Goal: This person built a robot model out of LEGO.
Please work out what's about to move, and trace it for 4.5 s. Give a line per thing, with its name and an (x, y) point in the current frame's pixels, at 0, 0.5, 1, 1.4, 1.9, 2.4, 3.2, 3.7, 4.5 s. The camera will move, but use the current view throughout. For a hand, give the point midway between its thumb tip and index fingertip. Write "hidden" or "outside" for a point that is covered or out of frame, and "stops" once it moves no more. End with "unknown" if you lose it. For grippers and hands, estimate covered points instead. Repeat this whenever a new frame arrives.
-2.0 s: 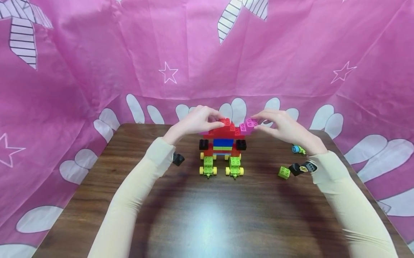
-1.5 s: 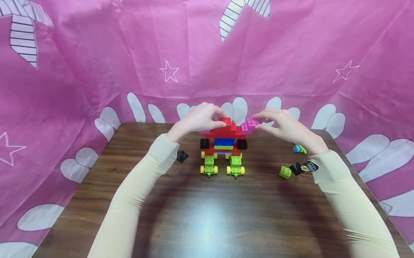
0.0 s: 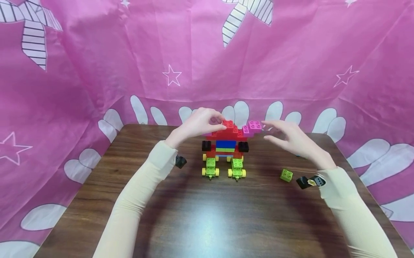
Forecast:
lime green square brick: (287, 176) (287, 176) (287, 176) (286, 175) (284, 174) (284, 165) (279, 129) (265, 118) (233, 118)
left hand: (230, 126) (229, 125) (229, 125) (229, 125) (228, 125) (228, 126) (216, 123) (204, 123) (201, 125)
right hand: (269, 131) (284, 157) (289, 171) (292, 177) (292, 176) (291, 166) (288, 131) (273, 119) (241, 118)

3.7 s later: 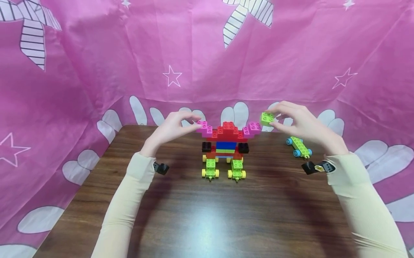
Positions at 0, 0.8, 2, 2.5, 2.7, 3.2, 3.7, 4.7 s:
lime green square brick: (267, 119) (236, 119) (229, 121) stops
right hand: (274, 120) (242, 119) (234, 122) stops

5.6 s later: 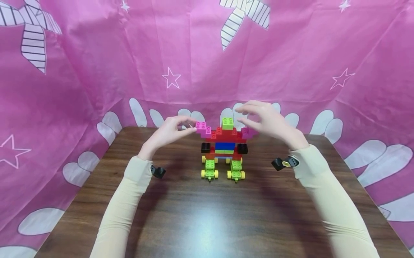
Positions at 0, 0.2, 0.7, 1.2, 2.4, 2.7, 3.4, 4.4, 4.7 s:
green car base with blue wheels: hidden (296, 147) (296, 147) (296, 147) (292, 150) (291, 153) (289, 142) (268, 113) (249, 112)
right hand: (242, 117) (256, 114) (290, 123) (299, 138) (300, 149) (298, 152) (297, 142) (275, 114) (257, 113)

